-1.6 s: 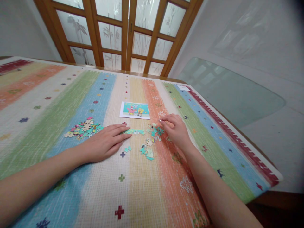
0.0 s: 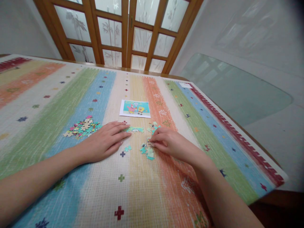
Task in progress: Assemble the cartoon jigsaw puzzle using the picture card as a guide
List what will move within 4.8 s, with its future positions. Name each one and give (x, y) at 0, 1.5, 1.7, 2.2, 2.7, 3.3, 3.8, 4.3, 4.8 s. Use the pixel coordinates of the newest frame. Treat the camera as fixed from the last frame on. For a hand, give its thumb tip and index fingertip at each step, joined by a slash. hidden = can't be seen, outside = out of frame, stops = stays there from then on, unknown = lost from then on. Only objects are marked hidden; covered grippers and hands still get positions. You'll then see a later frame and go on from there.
turquoise puzzle piece: hidden (157, 136) (157, 136) (145, 132) (143, 131) (142, 131) (143, 131) hidden hidden
right hand: (152, 143)/(150, 147) (158, 139)/(159, 139) (157, 139)/(159, 137) (147, 129)/(145, 131) (145, 128)/(141, 130) (144, 128)/(141, 130) (149, 134)/(144, 131) (146, 139)/(144, 134) (145, 137)/(144, 134)

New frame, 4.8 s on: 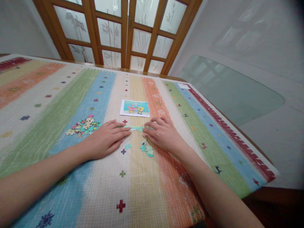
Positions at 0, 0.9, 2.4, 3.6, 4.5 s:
right hand: (145, 135)/(143, 133) (174, 119)/(169, 117) (163, 131)/(164, 130) (165, 124)/(162, 125) (163, 126)/(160, 126)

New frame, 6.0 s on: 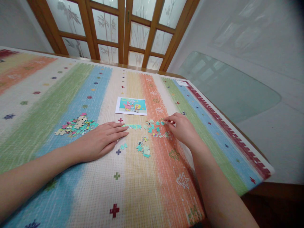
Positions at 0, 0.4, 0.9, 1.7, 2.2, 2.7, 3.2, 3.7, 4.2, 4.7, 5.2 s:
bunch of green and cream puzzle pieces: (146, 150) (146, 150) (146, 150) (146, 150) (146, 150) (146, 150) (146, 150) (147, 145) (150, 132) (149, 132) hidden
right hand: (169, 122)/(163, 122) (168, 123)/(163, 123) (165, 123)/(162, 124) (159, 125)/(158, 127) (159, 125)/(157, 128) (157, 129)/(157, 132) (154, 136)/(153, 137) (151, 147)/(146, 147) (154, 137)/(154, 137) (156, 133)/(153, 136) (127, 149)/(126, 144)

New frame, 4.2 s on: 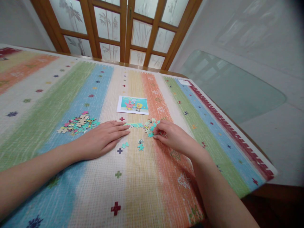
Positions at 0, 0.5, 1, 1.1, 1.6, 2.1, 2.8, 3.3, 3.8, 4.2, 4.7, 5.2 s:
light turquoise puzzle piece: (125, 145) (125, 145) (125, 145) (125, 145) (129, 142) (129, 139) (130, 136) (130, 138) (131, 138) (131, 138) (138, 132) (150, 124)
right hand: (156, 136)/(155, 137) (158, 132)/(154, 136) (128, 148)/(128, 143) (127, 147)/(128, 144) (129, 146)/(128, 142) (131, 143)/(130, 142) (135, 139)/(136, 141) (141, 135)/(142, 136) (134, 140)/(134, 139) (135, 140)/(135, 139) (141, 132)/(141, 132) (153, 125)/(152, 125)

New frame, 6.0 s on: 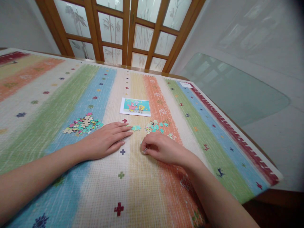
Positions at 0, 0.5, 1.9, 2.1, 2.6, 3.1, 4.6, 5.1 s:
teal puzzle piece: (143, 150) (150, 127) (148, 129) (148, 129) (149, 128) (142, 128) hidden hidden
right hand: (147, 150)/(143, 154) (149, 124)/(150, 126) (152, 129)/(145, 126) (152, 129)/(145, 126) (150, 128)/(149, 125) (145, 128)/(143, 129) (157, 132)/(157, 133) (156, 128)/(155, 128)

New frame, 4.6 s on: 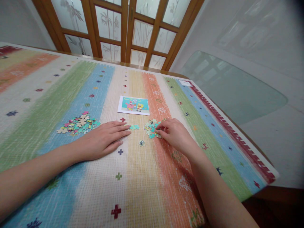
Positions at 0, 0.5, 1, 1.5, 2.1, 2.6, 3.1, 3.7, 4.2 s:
turquoise puzzle piece: hidden (153, 126) (153, 127) (151, 124) (140, 128) stops
right hand: (156, 131)/(156, 132) (155, 127)/(153, 127) (155, 128)/(153, 128) (155, 125)/(153, 127) (145, 128)/(140, 129) (144, 128)/(139, 129) (143, 131)/(141, 129) (157, 121)/(151, 118) (171, 121)/(167, 119)

